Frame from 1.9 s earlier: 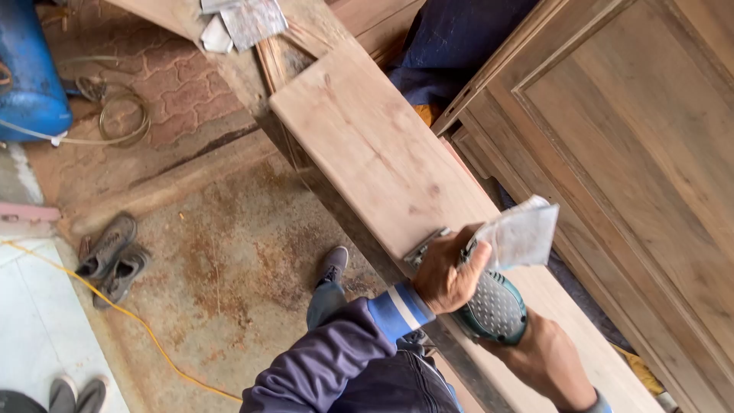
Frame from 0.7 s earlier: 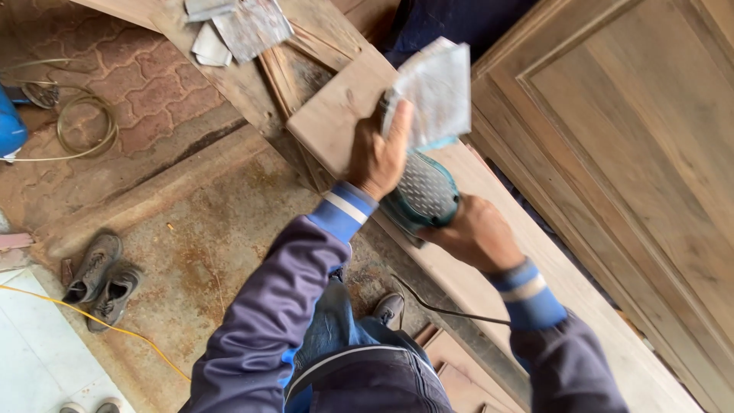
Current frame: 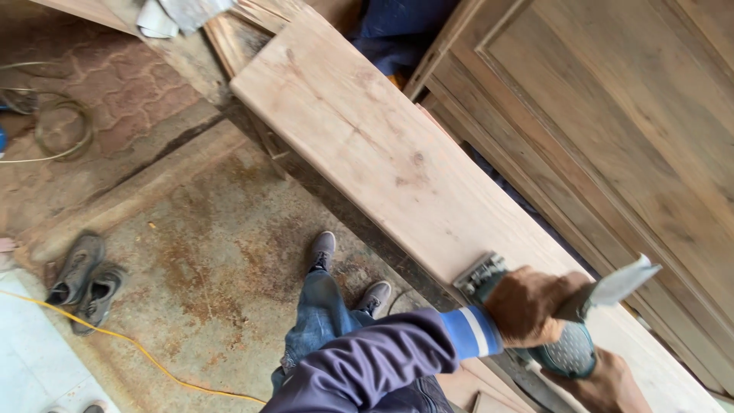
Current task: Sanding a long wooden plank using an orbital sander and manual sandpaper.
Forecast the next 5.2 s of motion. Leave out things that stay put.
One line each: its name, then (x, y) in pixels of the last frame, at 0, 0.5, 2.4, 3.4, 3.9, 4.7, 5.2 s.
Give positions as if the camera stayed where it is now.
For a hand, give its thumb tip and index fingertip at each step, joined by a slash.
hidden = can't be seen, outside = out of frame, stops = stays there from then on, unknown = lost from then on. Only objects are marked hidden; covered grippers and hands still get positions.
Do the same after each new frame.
teal orbital sander: (548, 336) (491, 289) (602, 312) (345, 44) (339, 12) (362, 26) (341, 29)
blue-backed sandpaper sheet: (616, 286) (531, 225) (707, 290) outside outside outside outside
left hand: (565, 306)/(585, 283) (493, 238)/(502, 225) (654, 300)/(671, 268) outside outside outside outside
right hand: (548, 371)/(560, 356) (489, 325)/(507, 313) unknown

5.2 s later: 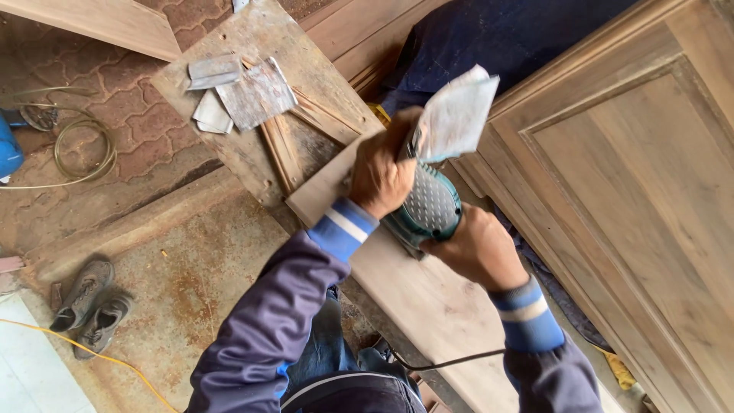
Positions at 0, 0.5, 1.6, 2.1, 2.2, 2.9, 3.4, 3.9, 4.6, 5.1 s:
teal orbital sander: (424, 204) (567, 409) (518, 330) (421, 203) (432, 218) (518, 318) (392, 160) (407, 170) (363, 162) (469, 257)
blue-backed sandpaper sheet: (455, 117) (662, 391) (586, 278) (463, 111) (476, 131) (602, 275) (424, 57) (443, 62) (382, 52) (526, 182)
left hand: (417, 132)/(421, 112) (601, 389)/(620, 376) (528, 285)/(545, 266) (420, 120)/(424, 101) (432, 143)/(437, 121) (544, 279)/(552, 260) (385, 84)/(387, 60) (405, 88)/(405, 68) (345, 67)/(346, 56) (481, 199)/(484, 175)
right hand: (423, 244)/(449, 222) outside (506, 356)/(522, 345) (419, 240)/(440, 231) (430, 255)/(450, 246) (514, 351)/(529, 334) (392, 201)/(413, 179) (411, 206)/(427, 186) (373, 200)/(398, 201) (468, 291)/(480, 284)

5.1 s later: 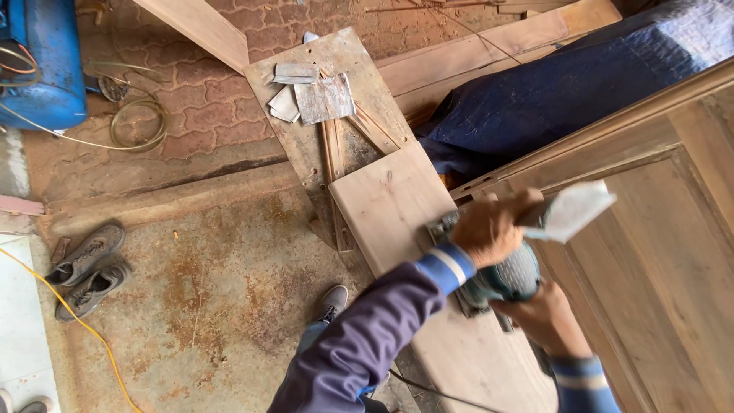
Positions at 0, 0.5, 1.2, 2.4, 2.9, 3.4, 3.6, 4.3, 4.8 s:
teal orbital sander: (502, 272) (522, 349) (439, 142) (442, 183) (398, 200) (465, 216) (434, 215) (460, 178) (517, 263)
blue-backed sandpaper sheet: (570, 211) (599, 303) (486, 58) (496, 105) (427, 131) (522, 147) (479, 146) (512, 106) (594, 209)
left hand: (525, 220)/(534, 198) (552, 300)/(561, 286) (452, 67)/(455, 53) (461, 116)/(464, 104) (398, 131)/(400, 127) (483, 150)/(489, 135) (448, 148)/(450, 140) (472, 108)/(477, 99) (542, 211)/(555, 190)
right hand: (493, 304)/(504, 302) (510, 378)/(524, 375) (437, 179)/(451, 179) (440, 217)/(452, 214) (397, 237)/(420, 222) (456, 249)/(469, 248) (431, 249)/(447, 243) (448, 213)/(466, 210) (500, 289)/(514, 290)

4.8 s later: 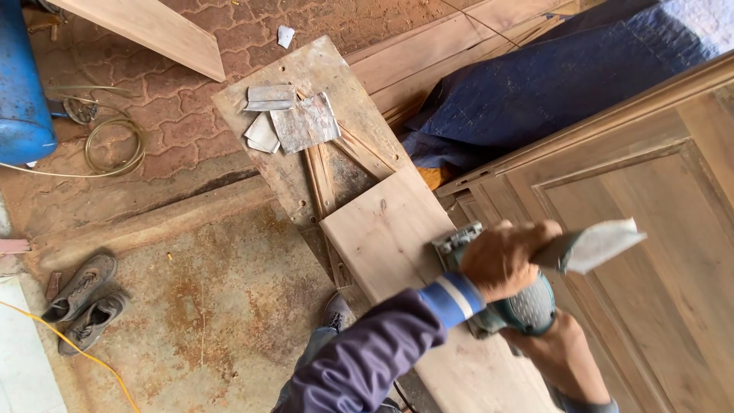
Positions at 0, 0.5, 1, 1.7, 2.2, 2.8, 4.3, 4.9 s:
teal orbital sander: (516, 302) (466, 235) (437, 196) (474, 333) (408, 244) outside (515, 357) (457, 374)
blue-backed sandpaper sheet: (596, 247) (521, 162) (479, 109) (539, 284) (439, 167) outside (581, 309) (495, 319)
left hand: (539, 245)/(552, 226) (474, 179)/(486, 157) (443, 120)/(446, 105) (495, 288)/(498, 271) (405, 173)/(407, 170) outside (534, 302)/(548, 293) (462, 327)/(460, 309)
right hand: (501, 327)/(515, 325) (461, 269)/(475, 258) (437, 231)/(454, 231) (465, 360)/(486, 337) (406, 282)/(432, 269) outside (507, 383)/(522, 371) (451, 402)/(473, 378)

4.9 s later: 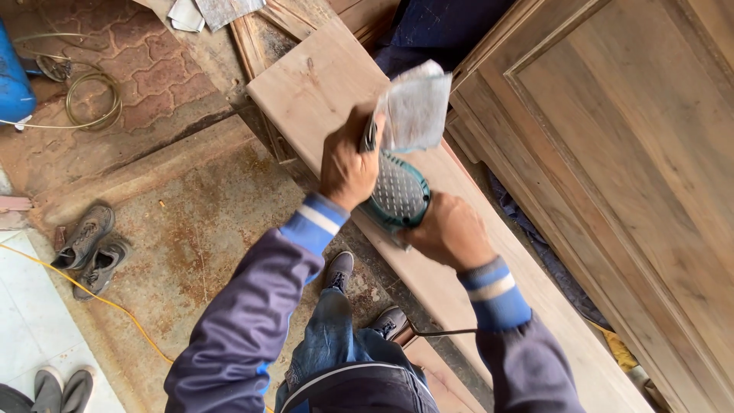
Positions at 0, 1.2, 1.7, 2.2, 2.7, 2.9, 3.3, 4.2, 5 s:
teal orbital sander: (396, 193) outside outside outside outside outside hidden hidden hidden
blue-backed sandpaper sheet: (413, 110) (434, 279) (481, 339) (477, 364) (482, 365) (492, 381) (419, 362) (321, 143) (309, 92)
folded grey sandpaper piece: hidden hidden hidden hidden hidden hidden hidden (456, 292) (408, 192)
left hand: (377, 118)/(381, 115) (426, 287)/(425, 296) (473, 333)/(472, 304) (465, 359)/(470, 339) (477, 363)/(477, 352) (487, 374)/(492, 366) (424, 373)/(444, 373) (306, 160)/(335, 139) (288, 114)/(330, 95)
right hand: (399, 232)/(423, 212) outside outside outside outside outside (432, 377)/(435, 343) (425, 306)/(455, 288) (395, 202)/(420, 184)

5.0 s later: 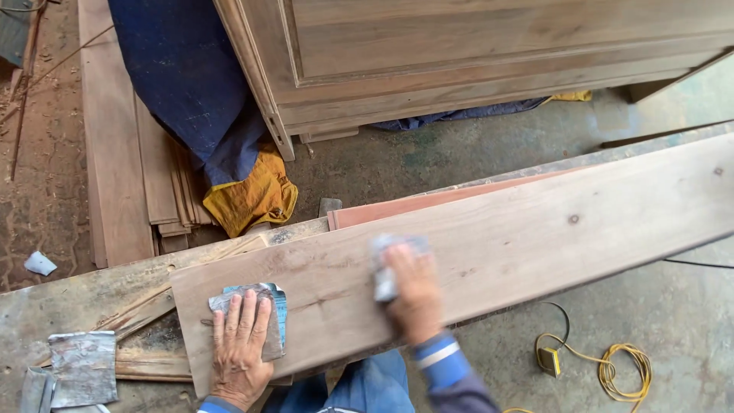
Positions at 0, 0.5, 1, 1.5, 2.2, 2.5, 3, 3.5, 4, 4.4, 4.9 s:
blue-backed sandpaper sheet: (250, 319) (246, 314) (246, 316) (244, 318) (233, 326) (236, 335) (263, 318) (258, 319) (253, 317) (249, 316) (385, 267)
folded grey sandpaper piece: (397, 264) (448, 256) (497, 242) (517, 204) (485, 210) (532, 190) (419, 227) (362, 256) (327, 293) (367, 279) (574, 235)
left hand: (261, 349)/(265, 300) (253, 350)/(259, 299) (257, 345)/(259, 302) (253, 351)/(259, 304) (247, 333)/(248, 312) (258, 346)/(252, 318) (278, 341)/(278, 299) (265, 347)/(273, 300) (257, 348)/(268, 297) (254, 349)/(264, 297) (376, 291)/(398, 250)
right hand: (399, 278)/(396, 251) (432, 268)/(434, 246) (468, 255)/(474, 230) (473, 220)/(475, 194) (470, 224)/(472, 196) (516, 212)/(511, 177) (430, 255)/(410, 216) (381, 271)/(357, 237) (345, 312)/(318, 278) (360, 300)/(352, 265) (550, 239)/(557, 219)

